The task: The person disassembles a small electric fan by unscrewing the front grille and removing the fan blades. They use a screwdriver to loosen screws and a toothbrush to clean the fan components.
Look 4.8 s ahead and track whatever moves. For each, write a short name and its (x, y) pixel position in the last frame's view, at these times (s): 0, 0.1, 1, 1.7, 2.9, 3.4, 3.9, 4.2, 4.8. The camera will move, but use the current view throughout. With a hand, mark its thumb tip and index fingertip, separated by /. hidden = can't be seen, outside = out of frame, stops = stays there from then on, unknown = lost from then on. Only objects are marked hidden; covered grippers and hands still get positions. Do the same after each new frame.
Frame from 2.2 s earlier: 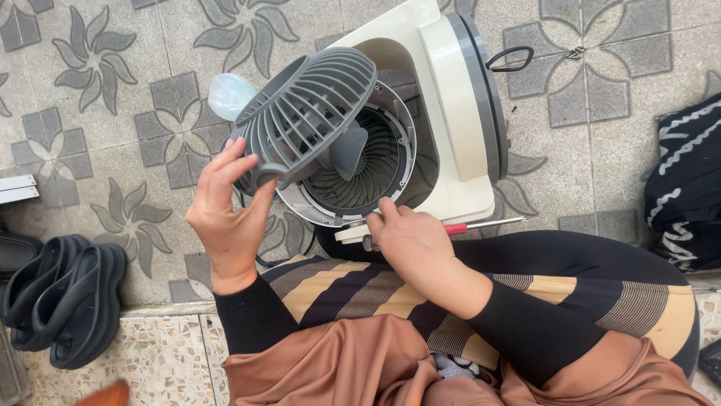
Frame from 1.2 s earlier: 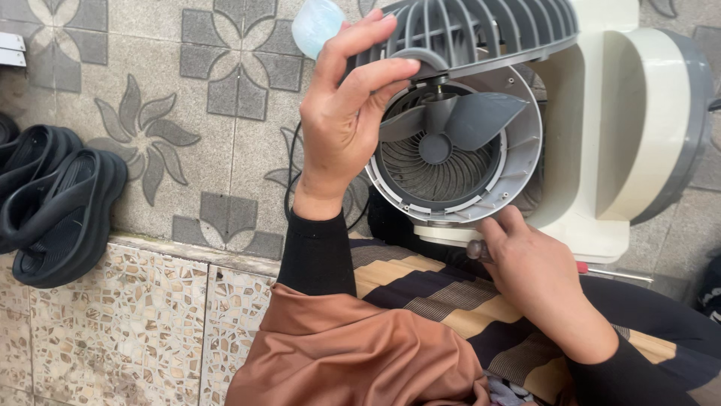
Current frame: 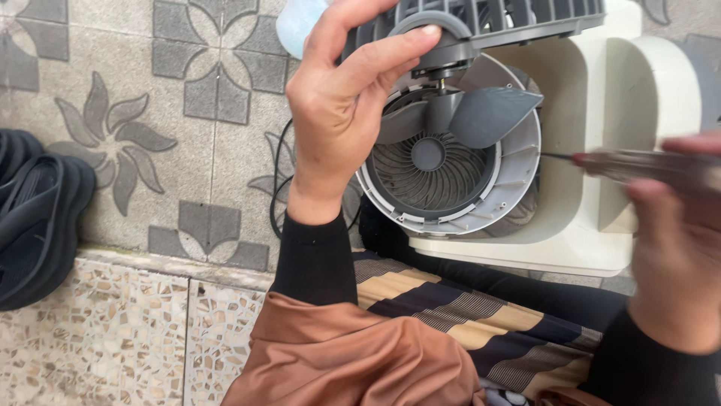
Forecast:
screwdriver with clear and red handle: (620, 165) (578, 148) (552, 126) (553, 126) (554, 130) (550, 121) stops
left hand: (413, 50)/(427, 32) (413, 52)/(427, 31) (415, 50)/(415, 27) stops
right hand: (611, 195)/(638, 178) (570, 161)/(607, 141) (541, 131)/(571, 100) (542, 129)/(573, 100) (547, 115)/(576, 88) (562, 119)/(574, 91) (559, 119)/(579, 91) (562, 118)/(574, 91) (567, 127)/(574, 95)

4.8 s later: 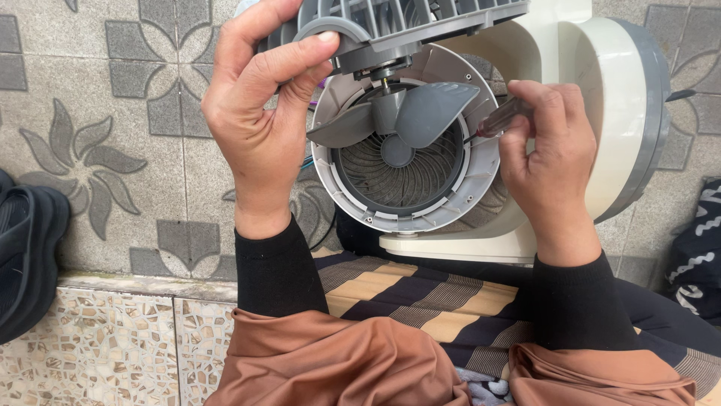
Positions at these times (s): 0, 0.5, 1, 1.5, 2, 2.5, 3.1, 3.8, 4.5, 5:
right hand: (517, 118)/(519, 86) (516, 114)/(517, 98) (507, 112)/(517, 85) (510, 111)/(534, 71) (517, 116)/(522, 77) (503, 115)/(524, 84) (499, 118)/(530, 85) (503, 116)/(530, 87) (515, 109)/(519, 81) (508, 108)/(522, 70)

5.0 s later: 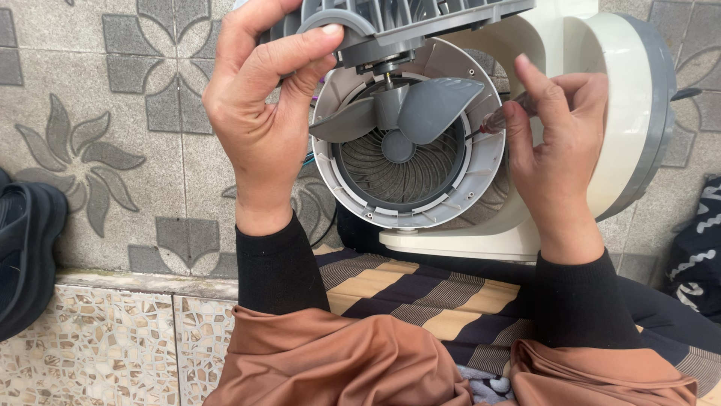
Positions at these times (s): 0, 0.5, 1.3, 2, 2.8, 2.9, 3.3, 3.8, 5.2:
right hand: (512, 105)/(527, 66) (509, 104)/(541, 65) (517, 109)/(526, 70) (523, 112)/(537, 67) (497, 108)/(520, 83) (509, 105)/(523, 78) (488, 113)/(514, 77) (506, 115)/(522, 79) (506, 115)/(525, 80)

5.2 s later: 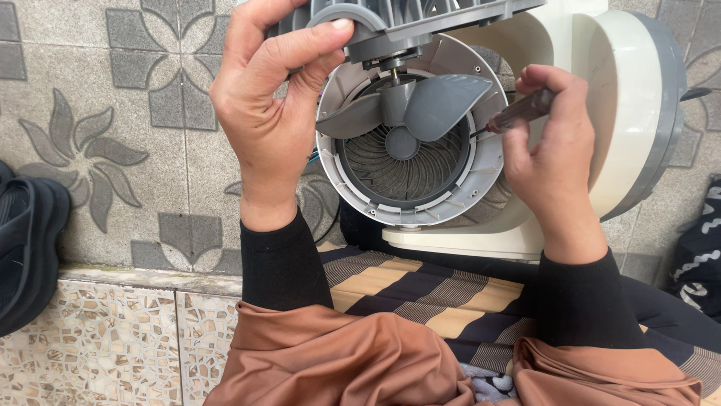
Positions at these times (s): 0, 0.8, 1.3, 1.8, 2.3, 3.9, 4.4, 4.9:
gray domed fan grille with motor and blades: (409, 20) (408, 21) (407, 19) (408, 21) (409, 20) (406, 9) (462, 102) (448, 131)
screwdriver with clear and red handle: (515, 113) (518, 111) (522, 113) (518, 114) (516, 114) outside outside (706, 167)
left hand: (350, 50)/(340, 28) (350, 49)/(340, 27) (350, 49)/(340, 27) (349, 47)/(338, 26) (350, 47)/(340, 25) (328, 40)/(313, 28) (416, 173)/(395, 161) (423, 220)/(476, 176)
right hand: (513, 113)/(533, 77) (512, 105)/(535, 86) (522, 106)/(541, 96) (512, 105)/(532, 97) (505, 103)/(531, 97) outside outside (711, 139)/(696, 148)

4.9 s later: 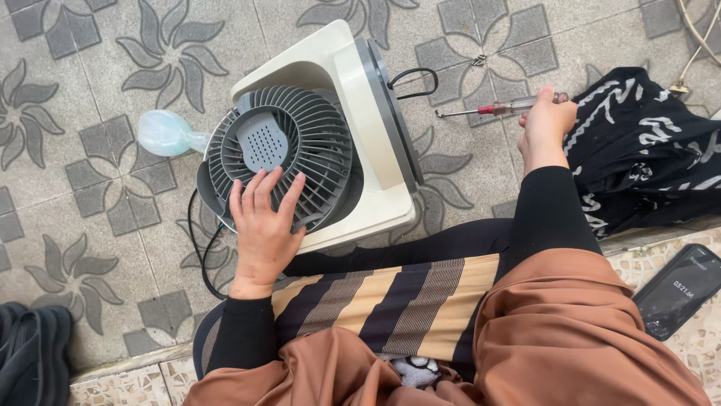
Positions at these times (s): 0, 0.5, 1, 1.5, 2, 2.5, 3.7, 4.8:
gray domed fan grille with motor and blades: (276, 152) (278, 153) (269, 158) (246, 144) (174, 138) (140, 138) (141, 135) (131, 134)
screwdriver with clear and red handle: (505, 107) (487, 125) (463, 161) (437, 203) stops
round dark gray spiral fan grille: (292, 181) (292, 181) (292, 181) (292, 181) (292, 181) (291, 181) (217, 201) (261, 184)
left hand: (301, 225)/(302, 176) (303, 225)/(305, 176) (302, 225)/(304, 176) (296, 207)/(286, 179) (249, 158)/(218, 136) (206, 150)/(164, 130) (196, 145)/(150, 132) (190, 143)/(143, 130)
right hand: (549, 83)/(548, 94) (502, 128)/(511, 118) (467, 191)/(487, 187) (493, 78)/(503, 71) (319, 219)/(323, 212) (305, 223)/(321, 218) (298, 255)/(310, 229) (298, 222)/(311, 217)

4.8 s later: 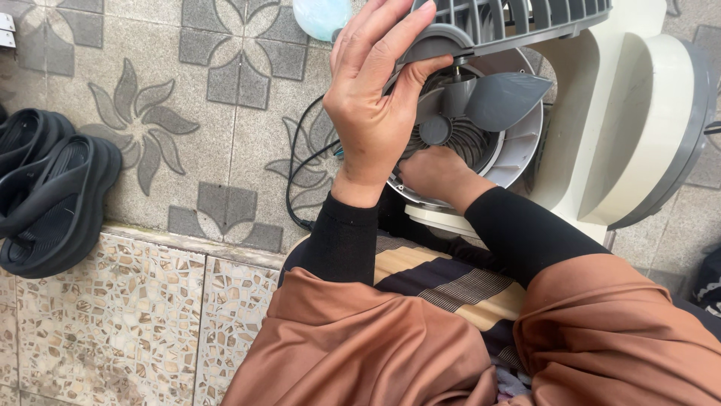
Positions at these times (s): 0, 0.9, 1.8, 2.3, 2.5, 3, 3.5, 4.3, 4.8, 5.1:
gray domed fan grille with motor and blades: (490, 20) (484, 23) (513, 54) (504, 89) (507, 100) stops
cream fan body with gray base: (597, 124) (597, 124) (614, 125) (623, 117) (625, 113) (634, 112) (639, 118) (624, 138) (614, 161) (614, 161)
round dark gray spiral fan grille: (435, 131) (430, 132) (430, 132) (407, 153) (401, 158) (392, 166) (356, 72) outside (535, 122) (485, 103)
left hand: (449, 55)/(427, 11) (449, 54)/(427, 10) (487, 85)/(494, 49) (473, 166)/(506, 114) (465, 161)/(481, 143) (380, 125)/(382, 130) (296, 74)/(300, 81) (332, 69)/(346, 47) (386, 152)/(403, 137) (364, 148)/(381, 136)
right hand: (404, 177)/(416, 178) (411, 199)/(437, 195) (485, 235)/(510, 199) (486, 224)/(521, 176) (488, 223)/(521, 175) (494, 220)/(529, 175) (505, 222)/(549, 188) (471, 235)/(487, 211) (501, 267)/(518, 250) (576, 247)/(613, 244)

